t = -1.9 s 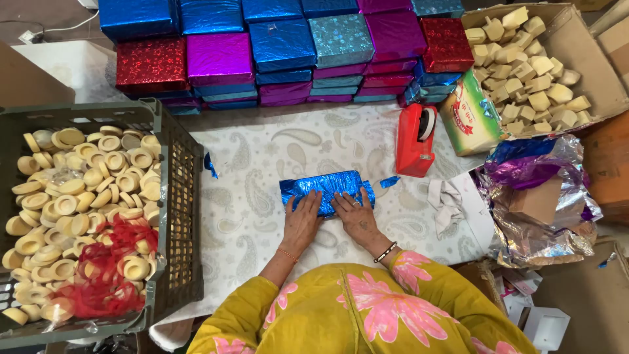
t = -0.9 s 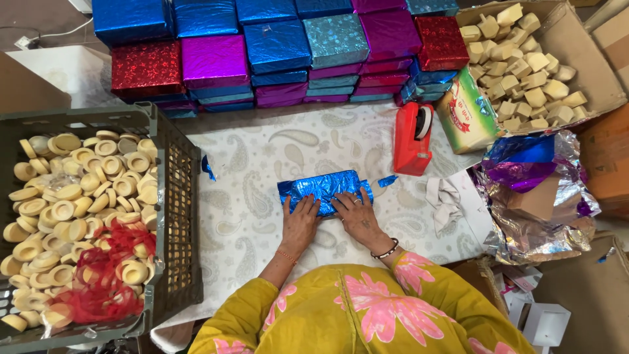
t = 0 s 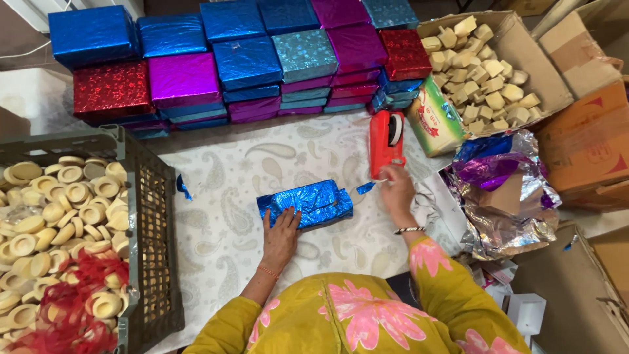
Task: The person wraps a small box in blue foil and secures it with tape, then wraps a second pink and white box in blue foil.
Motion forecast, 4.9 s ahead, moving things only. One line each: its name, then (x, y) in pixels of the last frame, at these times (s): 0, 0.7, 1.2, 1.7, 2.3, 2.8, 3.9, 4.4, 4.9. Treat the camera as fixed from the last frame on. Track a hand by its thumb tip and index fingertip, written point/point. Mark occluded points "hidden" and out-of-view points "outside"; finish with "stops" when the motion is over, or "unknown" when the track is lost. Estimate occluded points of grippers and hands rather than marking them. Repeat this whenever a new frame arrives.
strip of clear tape: hidden hidden hidden hidden hidden hidden (397, 167) (390, 182) (316, 203)
right hand: (383, 174)/(383, 168) (397, 154)/(396, 157) (401, 158)/(400, 156) (397, 167)/(401, 166) (396, 167)/(399, 166) (396, 166)/(397, 167) (395, 168)/(395, 169) (395, 182)/(396, 183) (312, 208)/(312, 206)

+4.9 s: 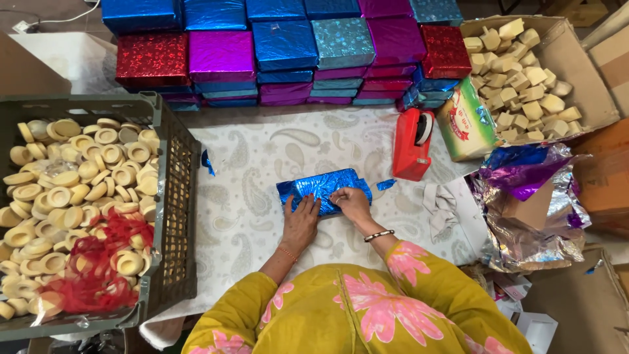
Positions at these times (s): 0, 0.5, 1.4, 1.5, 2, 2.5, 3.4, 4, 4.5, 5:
right hand: (332, 198)/(332, 196) (329, 200)/(335, 198) (357, 198)/(350, 181) (360, 205)/(347, 186) (369, 208)/(362, 193) (360, 213)/(347, 195) (428, 167)/(429, 165) (423, 155)/(424, 157) (430, 152)/(429, 152) (423, 163)/(429, 161)

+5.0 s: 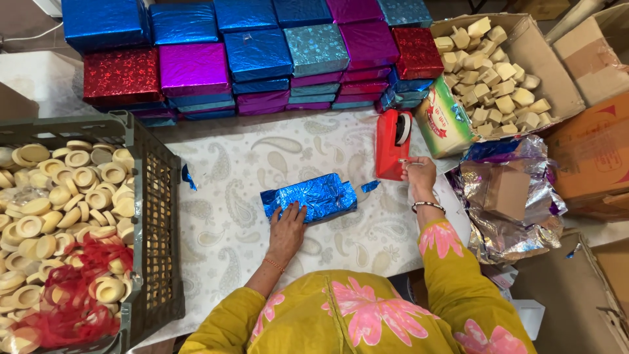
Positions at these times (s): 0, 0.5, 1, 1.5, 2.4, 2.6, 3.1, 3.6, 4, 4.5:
strip of clear tape: hidden hidden hidden (404, 167) (403, 176) (374, 182) (333, 192) (337, 195) (336, 194) (338, 199)
right hand: (404, 162)/(409, 160) (404, 169)/(406, 168) (404, 164)/(402, 169) (403, 167)/(401, 168) (405, 176)/(404, 177) (380, 183)/(376, 181) (336, 193)/(334, 196) (337, 199)/(337, 204) (335, 201)/(338, 205) (336, 205)/(339, 209)

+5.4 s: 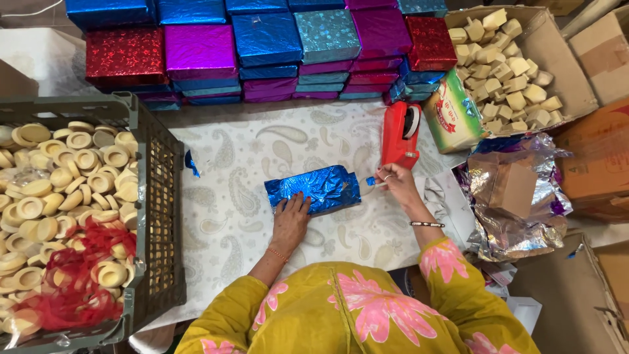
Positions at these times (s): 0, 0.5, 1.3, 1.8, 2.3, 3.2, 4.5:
small box wrapped in blue foil: (312, 191) (311, 191) (311, 191) (311, 191) (311, 191) (314, 189) (322, 182)
strip of clear tape: (380, 178) (337, 184) (339, 191) (339, 194) (347, 195) hidden hidden
right hand: (379, 172)/(377, 174) (337, 184)/(335, 188) (337, 192)/(341, 198) (339, 195)/(348, 200) (346, 197)/(352, 201) (327, 213)/(316, 198) (337, 206)/(325, 192)

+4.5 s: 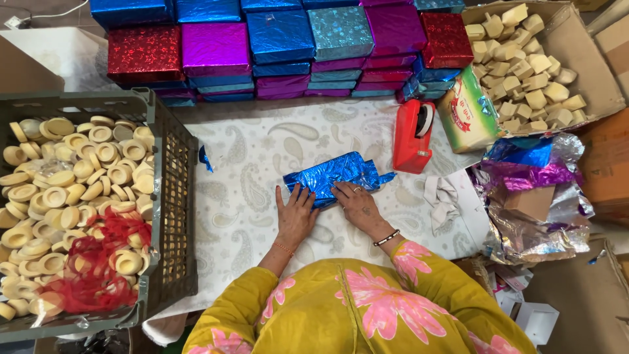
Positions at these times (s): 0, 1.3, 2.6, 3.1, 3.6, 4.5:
right hand: (345, 203)/(333, 189) (419, 147)/(420, 148) (420, 156)/(424, 156) (421, 160)/(423, 159) (422, 155)/(418, 160) (415, 168)/(413, 169)

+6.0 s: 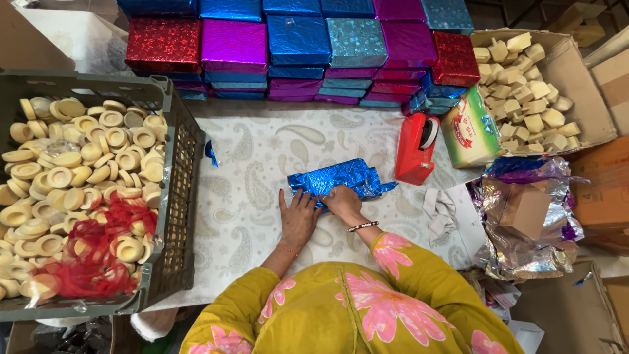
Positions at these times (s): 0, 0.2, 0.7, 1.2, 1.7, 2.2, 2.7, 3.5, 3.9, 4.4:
small box wrapped in blue foil: (333, 182) (333, 182) (339, 189) (344, 201) (342, 201) (343, 197) (353, 203) (341, 201) stops
left hand: (320, 210)/(315, 198) (320, 210)/(315, 198) (316, 194)/(310, 174) (324, 202)/(319, 196) (330, 203)/(321, 198) (330, 215)/(325, 189) (329, 212)/(329, 188) (335, 212)/(329, 190) (336, 208)/(330, 188) (341, 199)/(329, 193)
right hand: (319, 198)/(331, 207) (320, 200)/(333, 211) (356, 218)/(359, 229) (361, 209)/(357, 216) (357, 209)/(353, 213) (359, 209)/(360, 198) (371, 217)/(365, 188) (346, 217)/(352, 197) (345, 211)/(354, 187) (347, 201)/(351, 193)

